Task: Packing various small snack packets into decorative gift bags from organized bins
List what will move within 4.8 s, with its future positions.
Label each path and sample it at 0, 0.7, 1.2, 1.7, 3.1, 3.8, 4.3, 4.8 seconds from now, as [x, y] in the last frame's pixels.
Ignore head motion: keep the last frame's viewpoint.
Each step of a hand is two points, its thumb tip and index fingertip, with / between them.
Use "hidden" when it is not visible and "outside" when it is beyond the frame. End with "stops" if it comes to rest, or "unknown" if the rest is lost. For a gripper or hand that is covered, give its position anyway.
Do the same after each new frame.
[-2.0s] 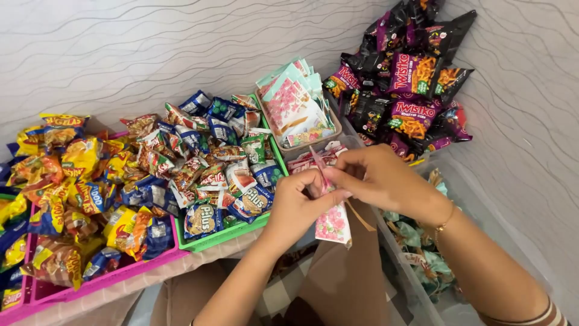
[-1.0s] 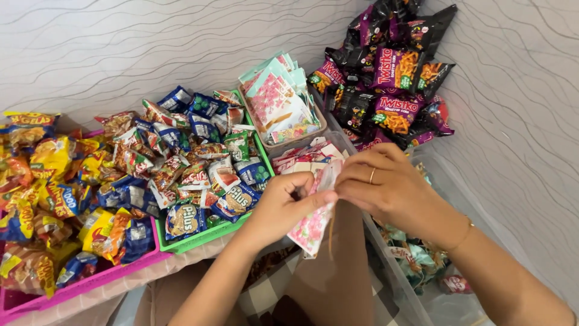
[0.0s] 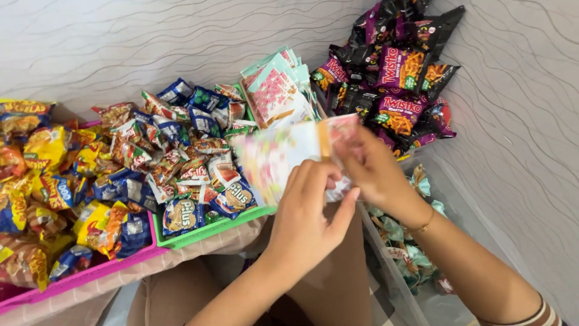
pink floral drawstring gift bag: [285, 156] [329, 144] [363, 116] [371, 101] [330, 157] [350, 178] [358, 180] [344, 198]
purple and black Twistko packet: [412, 7] [412, 7] [412, 7] outside [382, 159] [389, 170] [464, 167] [393, 189]
left hand: [360, 191]/[343, 179] [327, 155]/[326, 144] [336, 114]/[342, 115] [348, 111]/[360, 86] [336, 158]/[332, 127] [344, 178]/[360, 143] [338, 180]/[352, 145] [323, 199]/[355, 174]
right hand: [334, 152]/[333, 149] [340, 187]/[324, 186] [420, 68]/[412, 63] [413, 28]/[422, 11] [359, 185]/[406, 127] [374, 190]/[390, 180] [434, 189]/[438, 160] [404, 204]/[415, 183]

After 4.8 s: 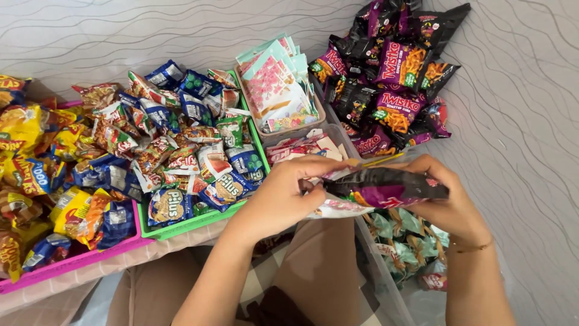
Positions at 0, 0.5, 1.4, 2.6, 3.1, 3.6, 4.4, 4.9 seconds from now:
pink floral drawstring gift bag: [337, 195] [338, 196] [282, 129] [217, 181] [181, 178] [171, 188] [147, 211] [146, 213]
purple and black Twistko packet: [387, 187] [386, 197] [340, 146] hidden hidden hidden [113, 213] [109, 207]
small white, green and orange snack packet: hidden hidden hidden hidden hidden hidden [188, 140] [158, 143]
left hand: [315, 195]/[349, 170] [334, 190]/[368, 172] [325, 160]/[310, 163] [307, 194]/[304, 185] [227, 194]/[225, 189] [145, 193]/[137, 207] [130, 205]/[121, 175] [130, 208]/[128, 172]
right hand: [397, 202]/[409, 182] [381, 232]/[369, 183] [329, 165]/[341, 150] [317, 222]/[301, 205] [256, 224]/[249, 219] [197, 213]/[206, 215] [192, 156]/[180, 150] [183, 167]/[172, 140]

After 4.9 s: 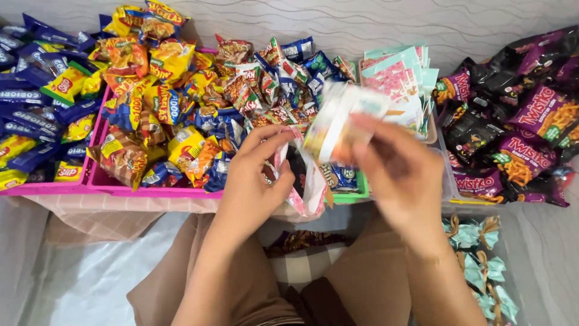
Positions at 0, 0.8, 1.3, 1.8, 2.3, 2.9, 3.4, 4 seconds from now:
pink floral drawstring gift bag: [299, 179] [285, 172] [288, 177] [283, 167] [189, 158] [92, 146] [104, 133] [172, 136]
purple and black Twistko packet: [295, 168] hidden hidden hidden [202, 156] [102, 144] [110, 130] hidden
small white, green and orange snack packet: [342, 122] [282, 173] [256, 170] [225, 166] [183, 160] [81, 150] [96, 136] hidden
brown, red and yellow snack packet: [233, 51] [233, 51] [233, 51] [233, 51] [233, 51] [225, 46] [239, 64] [263, 50]
left hand: [286, 170]/[296, 137] [272, 191]/[286, 156] [281, 196]/[294, 154] [269, 190]/[276, 146] [152, 179]/[144, 118] [62, 174]/[29, 115] [85, 150]/[54, 103] [157, 157]/[131, 102]
right hand: [358, 152]/[355, 123] [287, 198]/[276, 192] [296, 192]/[287, 201] [289, 191]/[281, 196] [258, 109]/[239, 97] [222, 53]/[215, 36] [236, 78]/[236, 52] [217, 85]/[234, 17]

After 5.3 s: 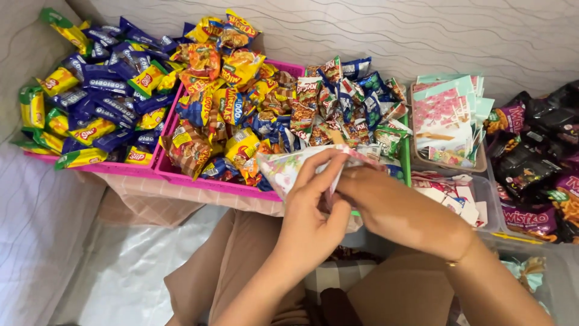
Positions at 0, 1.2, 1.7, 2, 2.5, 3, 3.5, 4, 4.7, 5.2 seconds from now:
pink floral drawstring gift bag: [303, 170] [216, 153] [229, 157] [257, 163] [268, 161] [122, 133] outside [47, 161] [369, 169] [356, 170]
brown, red and yellow snack packet: hidden [214, 153] [226, 156] [254, 161] [197, 150] [118, 136] outside [38, 160] hidden hidden
yellow and green Siip packet: hidden hidden hidden hidden hidden hidden [156, 123] [146, 104] [375, 174] [350, 172]
left hand: [337, 203]/[348, 160] [200, 174]/[179, 121] [213, 179]/[195, 128] [241, 183]/[232, 130] [266, 195]/[258, 139] [101, 164]/[56, 94] outside [28, 191]/outside [345, 191]/[363, 148] [339, 193]/[356, 144]
right hand: [358, 215]/[336, 199] [266, 147]/[274, 118] [347, 133]/[358, 122] [357, 138]/[371, 116] [280, 224]/[262, 184] [209, 133]/[193, 124] [163, 133]/[173, 128] [163, 112]/[165, 103] [376, 193]/[379, 175] [358, 188]/[353, 190]

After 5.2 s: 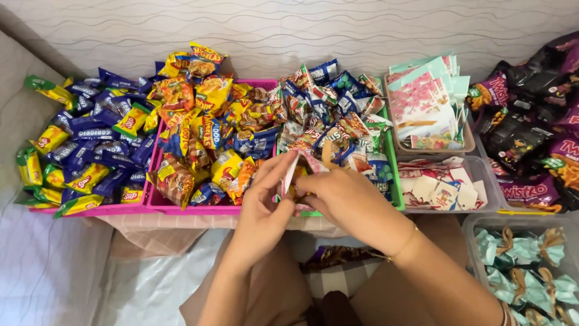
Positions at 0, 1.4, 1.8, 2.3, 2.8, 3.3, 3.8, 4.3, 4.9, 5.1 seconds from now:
pink floral drawstring gift bag: [303, 177] [320, 181] [319, 180] [312, 177] [318, 165] [306, 187] [319, 180] [317, 177] [319, 177] [315, 185]
yellow and green Siip packet: [299, 179] [314, 176] [320, 171] [323, 160] [326, 150] [321, 162] [317, 173] [316, 174] [317, 176] [316, 183]
left hand: [290, 202]/[295, 151] [303, 187]/[306, 159] [298, 178]/[297, 175] [292, 172]/[298, 156] [296, 157]/[296, 150] [301, 177]/[304, 177] [292, 180]/[296, 175] [267, 211]/[262, 194] [318, 204]/[337, 210] [315, 210]/[329, 217]
right hand: [310, 194]/[305, 197] [350, 189]/[346, 181] [344, 194]/[353, 187] [342, 165]/[340, 155] [350, 168]/[348, 155] [307, 213]/[310, 181] [369, 189]/[374, 174] [323, 207]/[316, 224] [323, 231]/[316, 253] [353, 233]/[355, 223]

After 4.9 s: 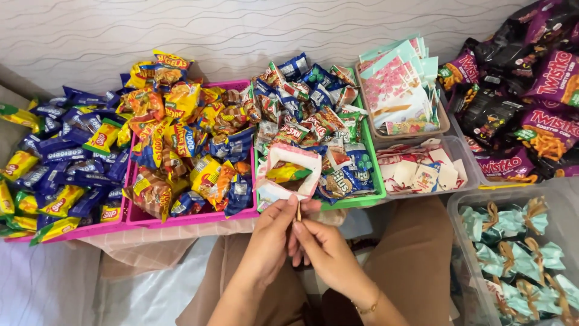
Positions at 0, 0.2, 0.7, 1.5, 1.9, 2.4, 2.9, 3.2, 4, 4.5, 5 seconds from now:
pink floral drawstring gift bag: [289, 174] [288, 182] [287, 184] [291, 181] [287, 192] [284, 193] [274, 189] [267, 187] [268, 183] [265, 183] [273, 183]
yellow and green Siip packet: [288, 173] [289, 180] [293, 182] [289, 180] [282, 193] hidden hidden hidden hidden hidden hidden
small white gift tag: hidden hidden hidden hidden hidden [442, 174] [442, 174] [442, 174] [437, 170] [441, 163] [366, 186]
left hand: [291, 200]/[312, 205] [290, 207]/[305, 213] [295, 209]/[307, 225] [289, 208]/[303, 220] [282, 211]/[302, 218] [287, 210]/[292, 210] [275, 206]/[287, 201] [268, 206]/[279, 198] [271, 200]/[281, 191] [270, 200]/[281, 192] [280, 195]/[293, 188]
right hand: [298, 228]/[293, 250] [325, 226]/[326, 216] [286, 236]/[296, 194] [294, 234]/[293, 226] [296, 255]/[290, 270] [288, 297]/[293, 309] [288, 290]/[282, 288] [419, 185]/[420, 180] [429, 183]/[435, 184] [459, 163]/[455, 160] [370, 188]/[375, 190]

